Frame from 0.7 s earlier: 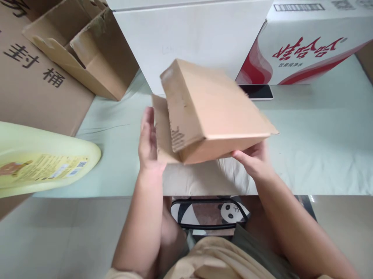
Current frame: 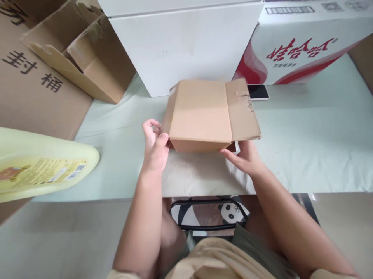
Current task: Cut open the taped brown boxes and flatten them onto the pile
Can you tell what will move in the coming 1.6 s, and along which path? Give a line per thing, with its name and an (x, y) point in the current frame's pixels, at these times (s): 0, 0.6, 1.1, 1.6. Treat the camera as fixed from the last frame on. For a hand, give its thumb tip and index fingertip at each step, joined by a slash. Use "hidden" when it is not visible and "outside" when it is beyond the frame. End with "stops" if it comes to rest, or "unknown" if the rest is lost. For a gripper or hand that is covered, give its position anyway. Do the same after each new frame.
small brown cardboard box: (207, 116) (200, 124) (203, 131) (189, 134)
left hand: (164, 132)/(156, 126) (155, 127)/(151, 115) unknown
right hand: (218, 149)/(224, 143) (253, 134)/(240, 138) (254, 131)/(243, 127) (245, 132)/(241, 139)

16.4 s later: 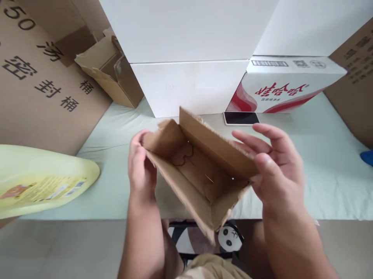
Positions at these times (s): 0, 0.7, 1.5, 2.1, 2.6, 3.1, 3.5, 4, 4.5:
small brown cardboard box with clear tape: (199, 172) (204, 169) (202, 173) (204, 173) (202, 173) (203, 173) (194, 179) (186, 165) (208, 148)
left hand: (141, 142)/(154, 135) (166, 146)/(169, 142) (172, 147)/(174, 135) (172, 147)/(177, 138) (170, 148)/(179, 142) (172, 148)/(180, 142) (162, 149)/(169, 143) unknown
right hand: (249, 152)/(244, 135) (229, 173)/(227, 162) (230, 177)/(219, 172) (232, 176)/(220, 170) (230, 178)/(217, 176) (229, 178)/(217, 175) (235, 190)/(216, 162) (237, 178)/(211, 164) (235, 176)/(229, 150)

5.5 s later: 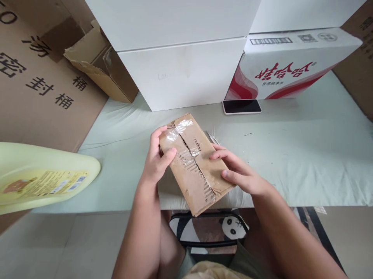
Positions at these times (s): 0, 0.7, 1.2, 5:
small brown cardboard box with clear tape: (195, 163) (200, 169) (200, 166) (198, 135)
white utility knife: (213, 140) (222, 146) (198, 143) hidden
left hand: (175, 149)/(166, 129) (178, 150)/(174, 134) (181, 148)/(179, 135) (168, 134)/(168, 136)
right hand: (219, 173)/(209, 162) (228, 154)/(227, 158) (223, 163)/(206, 153) (212, 163)/(206, 143)

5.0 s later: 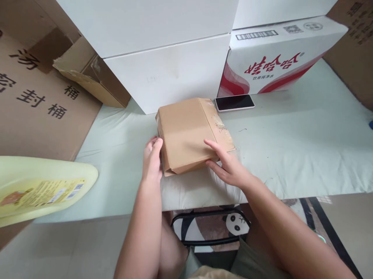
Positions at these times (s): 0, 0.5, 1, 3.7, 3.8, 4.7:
small brown cardboard box with clear tape: (191, 135) (191, 130) (192, 130) (238, 67) (265, 65) (352, 61)
left hand: (160, 136)/(162, 138) (171, 148)/(173, 143) (162, 140)/(161, 140) unknown
right hand: (207, 162)/(200, 142) (207, 154)/(210, 132) (212, 150)/(232, 120) (273, 126)/(262, 135) (294, 121)/(283, 133) (331, 89)/(341, 78)

